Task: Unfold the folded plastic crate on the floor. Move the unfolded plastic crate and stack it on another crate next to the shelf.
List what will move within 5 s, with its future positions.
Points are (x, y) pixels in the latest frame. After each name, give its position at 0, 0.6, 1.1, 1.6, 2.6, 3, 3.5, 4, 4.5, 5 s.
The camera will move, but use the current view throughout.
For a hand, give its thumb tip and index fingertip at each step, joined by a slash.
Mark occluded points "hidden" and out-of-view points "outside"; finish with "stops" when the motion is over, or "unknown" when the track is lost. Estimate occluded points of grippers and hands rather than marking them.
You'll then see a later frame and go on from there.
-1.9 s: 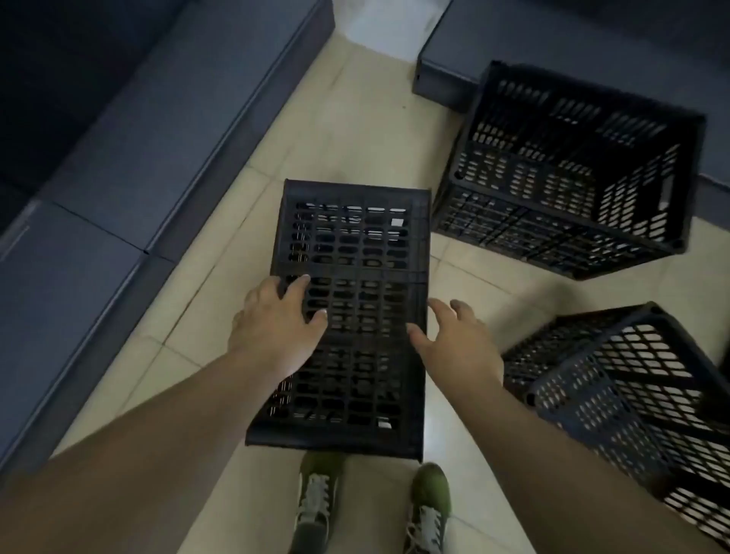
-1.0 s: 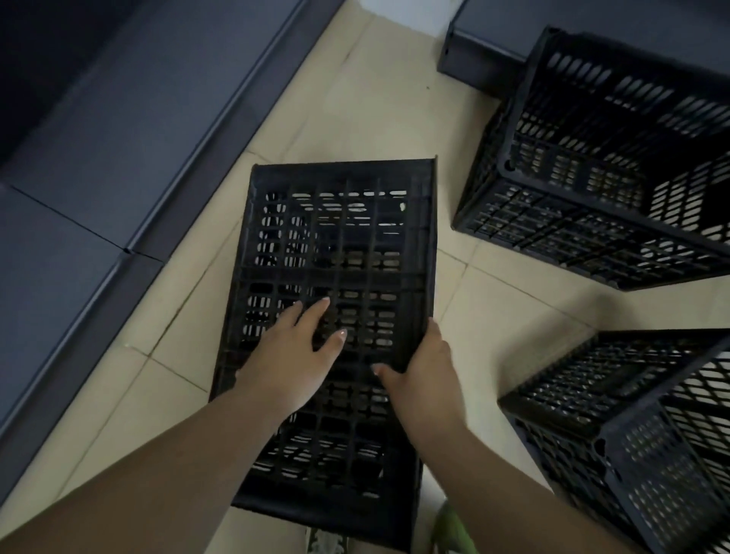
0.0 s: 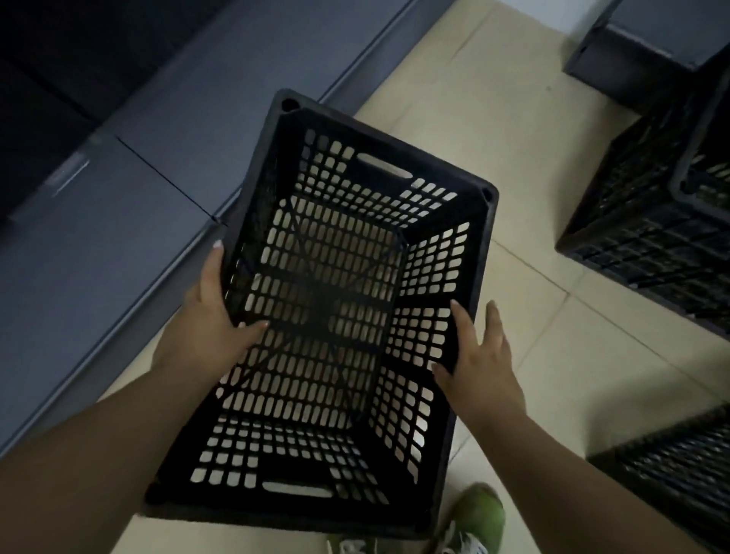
black plastic crate: (328, 320) (364, 326) (604, 296) hidden hidden hidden hidden outside outside outside
left hand: (267, 323)/(213, 238) (295, 308)/(260, 230) (466, 247)/(416, 128) unknown
right hand: (436, 362)/(460, 301) (484, 362)/(499, 303) outside unknown

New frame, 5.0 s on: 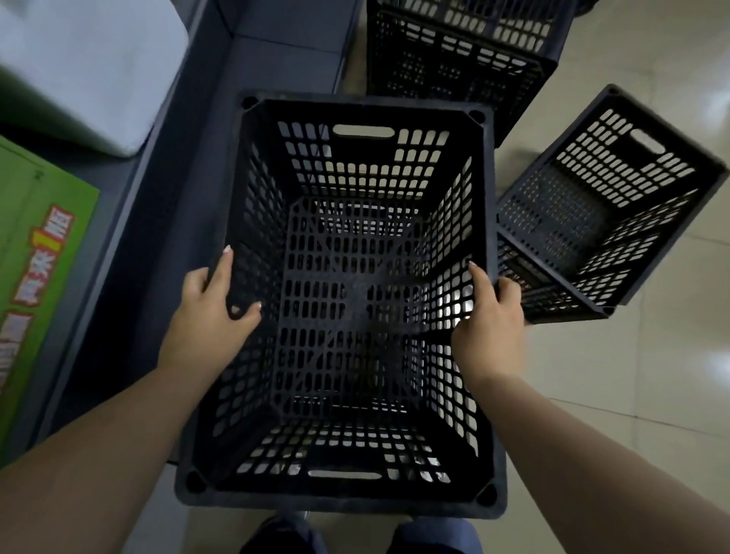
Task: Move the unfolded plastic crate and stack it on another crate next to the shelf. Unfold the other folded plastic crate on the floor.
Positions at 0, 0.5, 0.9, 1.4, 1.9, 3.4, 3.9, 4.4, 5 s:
black plastic crate: (354, 306) (338, 290) (338, 290) (340, 285) (326, 298) (209, 311) stops
left hand: (261, 300)/(224, 244) (250, 284)/(219, 221) (251, 288)/(221, 222) (239, 404)/(230, 332) (209, 408)/(211, 333) (717, 155)/(721, 108) (682, 103)/(685, 61) (576, 160)/(570, 131) (546, 166)/(558, 147)
right hand: (477, 327)/(476, 263) (467, 318)/(464, 259) (467, 319)/(464, 263) (463, 415)/(460, 350) (427, 440)/(433, 378) outside outside (648, 205)/(670, 195) (665, 234)/(667, 220)

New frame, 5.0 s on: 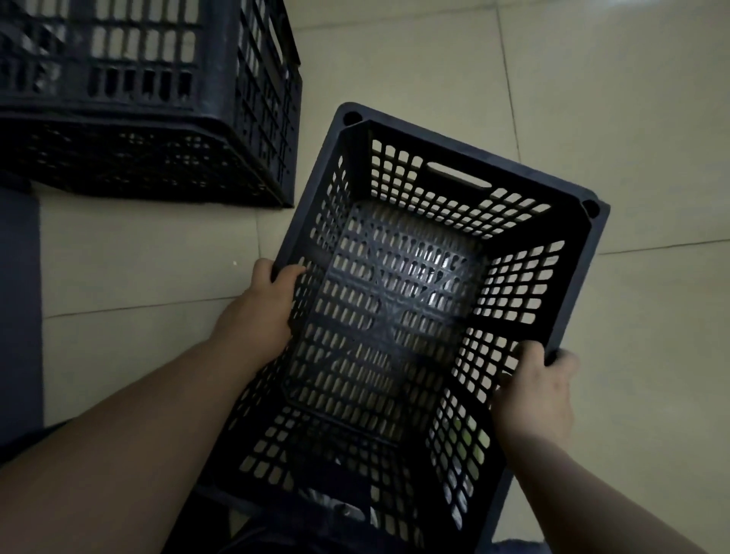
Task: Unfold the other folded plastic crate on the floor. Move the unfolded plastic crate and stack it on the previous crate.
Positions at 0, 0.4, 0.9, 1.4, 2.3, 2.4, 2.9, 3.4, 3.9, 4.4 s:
black plastic crate: (397, 337) (377, 297) hidden hidden hidden hidden hidden hidden hidden hidden
left hand: (282, 314)/(301, 262) (217, 321)/(213, 232) unknown
right hand: (517, 395)/(518, 360) (562, 301)/(548, 249) unknown

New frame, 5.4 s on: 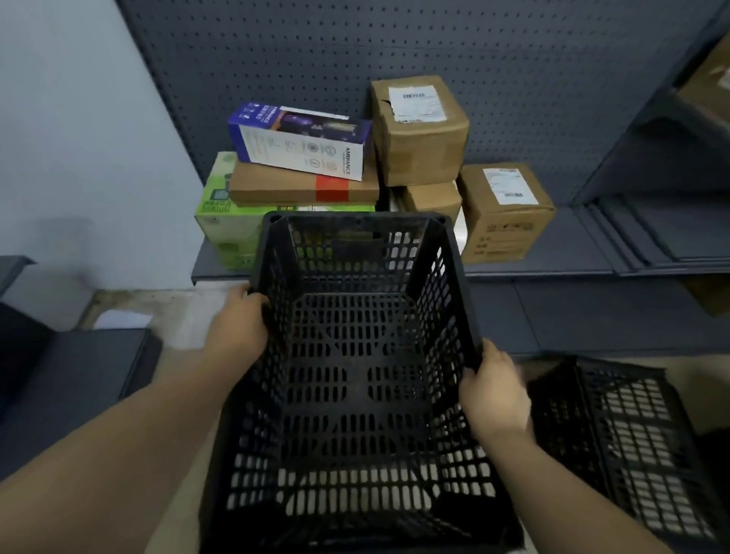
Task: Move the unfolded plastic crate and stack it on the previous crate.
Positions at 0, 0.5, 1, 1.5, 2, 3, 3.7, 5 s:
black plastic crate: (359, 383) (377, 371) (388, 372) (383, 372) (389, 374) (358, 352) (359, 345) (365, 351)
left hand: (254, 317)/(264, 299) (270, 387)/(256, 349) (295, 344)/(276, 313) (274, 275)/(278, 238) (280, 291)/(268, 249) (259, 346)/(209, 320) (375, 435)/(360, 406) (292, 459)/(285, 427)
right hand: (472, 369)/(481, 341) (459, 286)/(451, 276) (461, 292)/(469, 263) (490, 452)/(526, 412) (529, 434)/(546, 378) (515, 327)/(512, 273) (402, 448)/(392, 408) (457, 441)/(488, 436)

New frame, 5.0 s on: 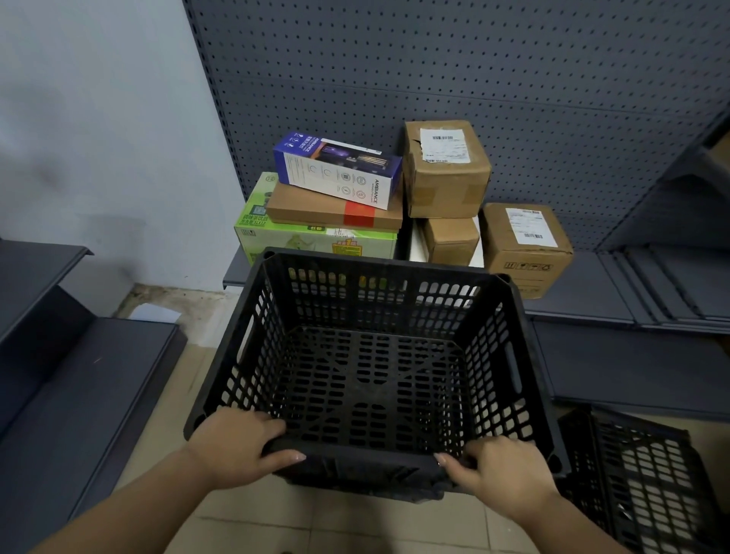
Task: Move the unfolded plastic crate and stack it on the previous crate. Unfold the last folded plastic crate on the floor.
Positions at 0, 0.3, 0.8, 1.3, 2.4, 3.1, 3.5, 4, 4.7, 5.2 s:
black plastic crate: (374, 371) (370, 363) (372, 366) (369, 365) (365, 341) stops
black plastic crate: (644, 480) (644, 480) (644, 480) (644, 480) (644, 480) (644, 480) (644, 480) (644, 480) (644, 480) (673, 515)
left hand: (293, 457)/(290, 429) (290, 434)/(291, 409) (291, 438)/(286, 414) (296, 446)/(294, 418) outside outside outside outside outside/(715, 496) (670, 540)/(647, 514)
right hand: (446, 464)/(480, 466) (432, 448)/(471, 456) (428, 446)/(469, 455) (434, 447)/(466, 460) outside outside outside outside outside (708, 536)/(711, 518)

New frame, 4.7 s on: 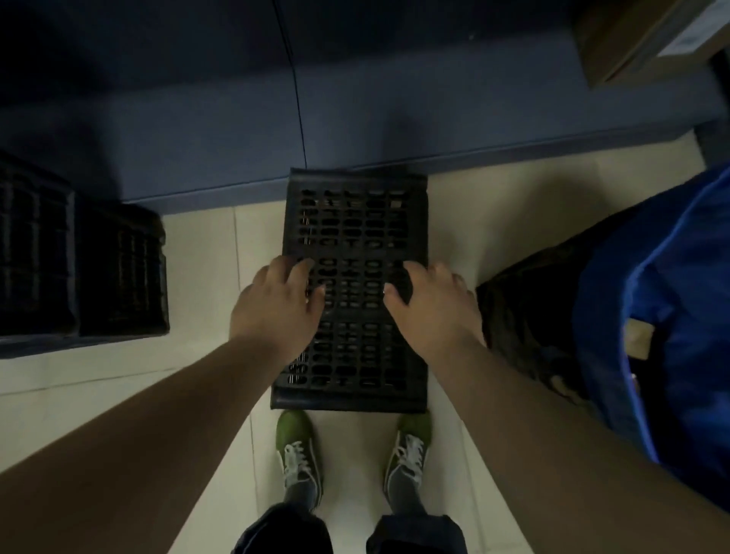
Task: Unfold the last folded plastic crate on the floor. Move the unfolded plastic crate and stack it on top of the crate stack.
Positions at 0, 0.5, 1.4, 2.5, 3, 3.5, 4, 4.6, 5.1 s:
black plastic crate: (354, 291) (356, 286) (269, 286) (264, 310) (273, 322) (262, 336) (213, 358) outside hidden
left hand: (321, 282)/(308, 255) (335, 318)/(331, 293) (270, 294)/(274, 275) (192, 343)/(162, 299) (194, 342)/(157, 315) (160, 352)/(125, 320) outside unknown
right hand: (390, 280)/(410, 255) (388, 301)/(410, 278) (287, 318)/(286, 271) (315, 318)/(318, 285) (329, 310)/(316, 273) (320, 325)/(312, 273) (321, 310)/(299, 202) unknown

